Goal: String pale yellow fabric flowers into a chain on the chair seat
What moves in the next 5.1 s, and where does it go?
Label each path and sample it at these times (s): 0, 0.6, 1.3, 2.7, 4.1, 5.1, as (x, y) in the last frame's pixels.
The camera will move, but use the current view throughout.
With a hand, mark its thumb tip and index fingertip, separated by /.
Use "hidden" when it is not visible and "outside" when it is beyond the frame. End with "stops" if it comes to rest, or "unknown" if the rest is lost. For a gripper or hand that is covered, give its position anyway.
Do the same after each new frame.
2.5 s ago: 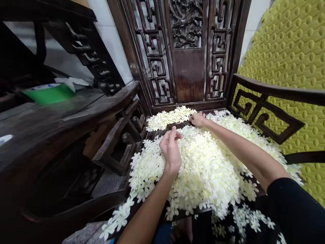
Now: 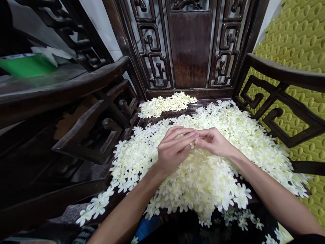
pale yellow fabric flower: (193, 144) (195, 138) (191, 134) (189, 132) (190, 133) (194, 131)
left hand: (193, 143)/(201, 136) (199, 146)/(198, 126) (195, 141)/(194, 126) (188, 131)/(188, 127) (188, 133)/(188, 129) (188, 130)/(187, 129)
right hand: (194, 144)/(184, 140) (195, 138)/(191, 131) (194, 140)/(191, 126) (194, 137)/(192, 130) (194, 137)/(194, 130) (198, 135)/(202, 128)

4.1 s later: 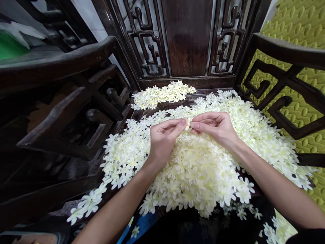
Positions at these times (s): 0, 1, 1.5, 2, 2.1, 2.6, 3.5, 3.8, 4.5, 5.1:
left hand: (186, 124)/(186, 121) (185, 121)/(185, 121) (188, 122)/(188, 123) (188, 124)/(187, 127) (188, 124)/(187, 129) (185, 121)/(185, 123) (187, 122)/(187, 125) stops
right hand: (193, 129)/(192, 121) (197, 126)/(202, 119) (193, 131)/(199, 123) (193, 131)/(200, 124) (194, 130)/(202, 124) (201, 124)/(203, 119) (193, 131)/(194, 122) stops

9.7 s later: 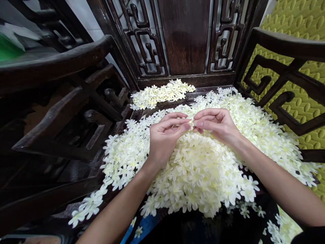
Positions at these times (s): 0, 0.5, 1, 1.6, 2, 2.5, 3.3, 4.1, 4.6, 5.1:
left hand: (191, 124)/(190, 121) (191, 124)/(190, 121) (191, 124)/(190, 121) (191, 124)/(190, 121) (190, 124)/(190, 125) (189, 122)/(189, 123) (185, 120)/(187, 122) (189, 122)/(190, 125) stops
right hand: (197, 127)/(195, 119) (197, 126)/(196, 119) (196, 126)/(195, 119) (196, 126)/(195, 119) (195, 130)/(196, 118) (193, 131)/(198, 119) (200, 124)/(202, 117) (194, 131)/(197, 118) (198, 124)/(199, 113) (193, 130)/(196, 116)

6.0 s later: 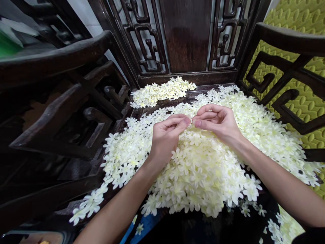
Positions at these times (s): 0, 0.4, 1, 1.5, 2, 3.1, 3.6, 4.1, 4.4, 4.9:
right hand: (195, 128)/(197, 115) (195, 128)/(197, 115) (197, 126)/(200, 115) (201, 125)/(204, 111) (196, 125)/(199, 112) (195, 125)/(196, 113) (194, 126)/(196, 113) (205, 118)/(204, 110) (195, 127)/(195, 114) (195, 129)/(196, 115)

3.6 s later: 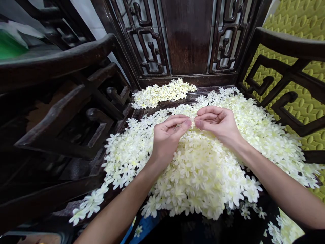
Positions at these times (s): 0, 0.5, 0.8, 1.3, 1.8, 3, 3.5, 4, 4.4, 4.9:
pale yellow fabric flower: (193, 123) (193, 122) (192, 122) (192, 123) (196, 126) (206, 127) (197, 123) (195, 126) (211, 118) (198, 122)
small pale yellow fabric flower: hidden hidden hidden hidden hidden (192, 136) (192, 125) (191, 129) (186, 126) (194, 125)
left hand: (192, 122)/(192, 123) (189, 120)/(189, 122) (191, 122)/(191, 122) (191, 123)/(191, 123) (193, 125)/(193, 127) (197, 125)/(198, 134) (192, 122)/(191, 121) (195, 126)/(194, 130) (187, 117)/(192, 120) (194, 125)/(194, 125)
right hand: (195, 127)/(197, 114) (206, 119)/(205, 111) (196, 128)/(196, 115) (196, 130)/(196, 116) (199, 128)/(201, 116) (204, 130)/(206, 119) (198, 126)/(203, 117) (198, 127)/(203, 118) (207, 114)/(210, 109) (197, 121)/(203, 114)

